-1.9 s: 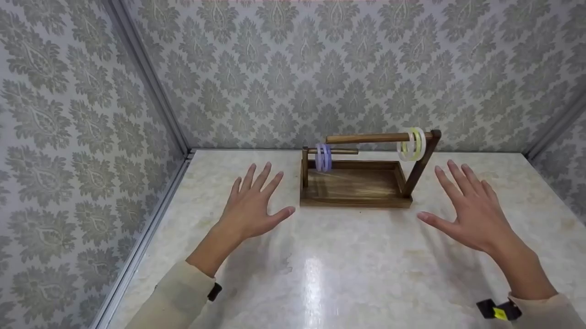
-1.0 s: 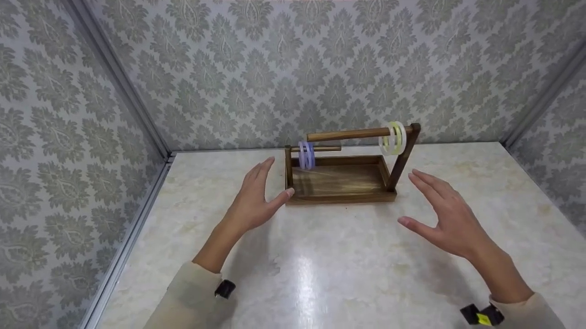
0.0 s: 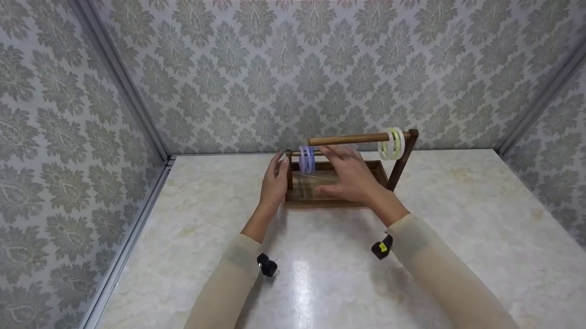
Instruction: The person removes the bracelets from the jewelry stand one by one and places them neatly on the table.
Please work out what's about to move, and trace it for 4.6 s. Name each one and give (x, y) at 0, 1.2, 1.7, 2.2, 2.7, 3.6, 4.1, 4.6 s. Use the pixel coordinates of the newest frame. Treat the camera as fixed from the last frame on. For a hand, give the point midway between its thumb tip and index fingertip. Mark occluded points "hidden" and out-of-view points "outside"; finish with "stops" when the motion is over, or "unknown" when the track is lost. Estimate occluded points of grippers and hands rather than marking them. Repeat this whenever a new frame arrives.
blue-violet bangle: (312, 160) (312, 160) (313, 160) (311, 160) (311, 160) (311, 159) (318, 159) (335, 158)
right hand: (312, 166) (305, 160) (306, 160) (305, 160) (305, 160) (305, 159) (313, 158) (329, 155)

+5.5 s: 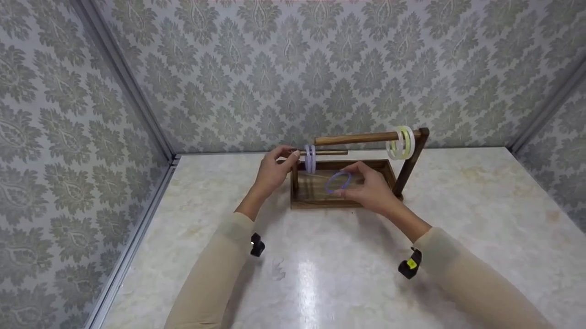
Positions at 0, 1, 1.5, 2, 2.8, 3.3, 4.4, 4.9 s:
blue-violet bangle: (338, 183) (315, 229) stops
right hand: (333, 181) (310, 227) (311, 230) (310, 232) (309, 231) (310, 231) (309, 230) (312, 197)

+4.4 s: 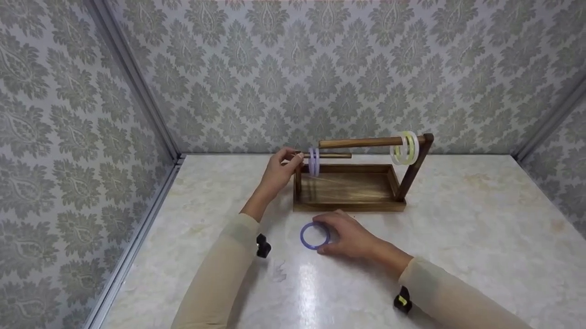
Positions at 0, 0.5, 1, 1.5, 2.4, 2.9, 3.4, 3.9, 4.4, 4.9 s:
pale lilac bangle: (317, 163) (317, 163) (317, 163) (317, 163) (317, 163) (319, 162) (325, 163) (328, 163) (339, 163) (347, 164)
right hand: (311, 233) (315, 199) (315, 170) (313, 163) (309, 159) (310, 161) (315, 162) (319, 159) (328, 159) (339, 160)

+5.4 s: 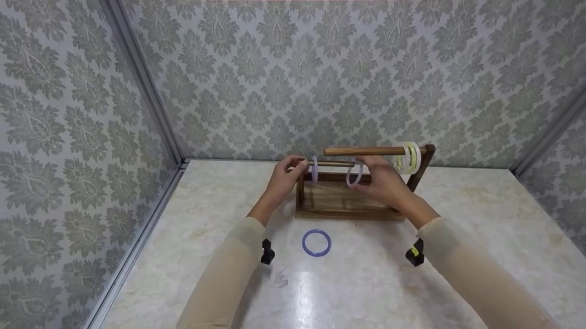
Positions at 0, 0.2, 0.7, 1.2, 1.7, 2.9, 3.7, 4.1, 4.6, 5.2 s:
pale lilac bangle: (354, 174) (356, 176) (356, 189) (352, 209) (347, 229) (346, 240) stops
right hand: (346, 171) (347, 174) (348, 187) (346, 208) (339, 224) (341, 236) stops

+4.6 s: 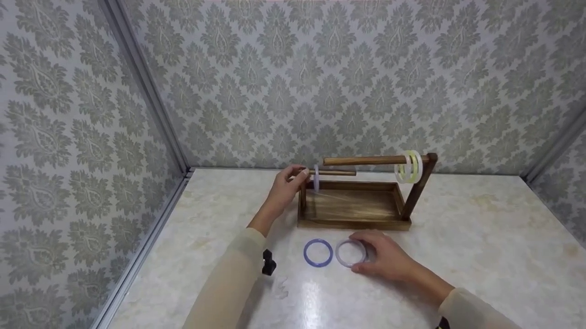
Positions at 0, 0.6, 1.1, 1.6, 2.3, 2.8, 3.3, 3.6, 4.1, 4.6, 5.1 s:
right hand: (345, 250) (344, 250) (344, 250) (344, 250) (344, 251) (344, 249) (343, 249) (345, 239) (334, 211) (322, 189) (316, 179)

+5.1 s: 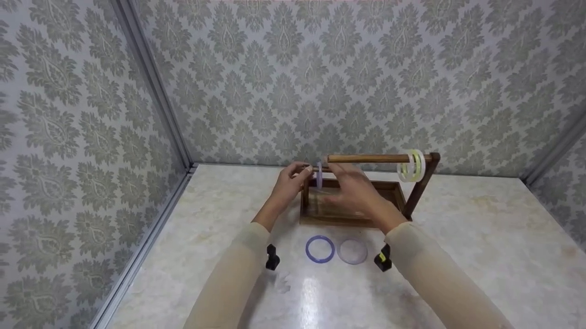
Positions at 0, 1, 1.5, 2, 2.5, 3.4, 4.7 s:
lavender bangle: (320, 176) (321, 176) (319, 176) (319, 177) (319, 176) (319, 176) (352, 178)
right hand: (319, 177) (311, 174) (311, 175) (309, 173) (310, 172) (310, 172) (343, 176)

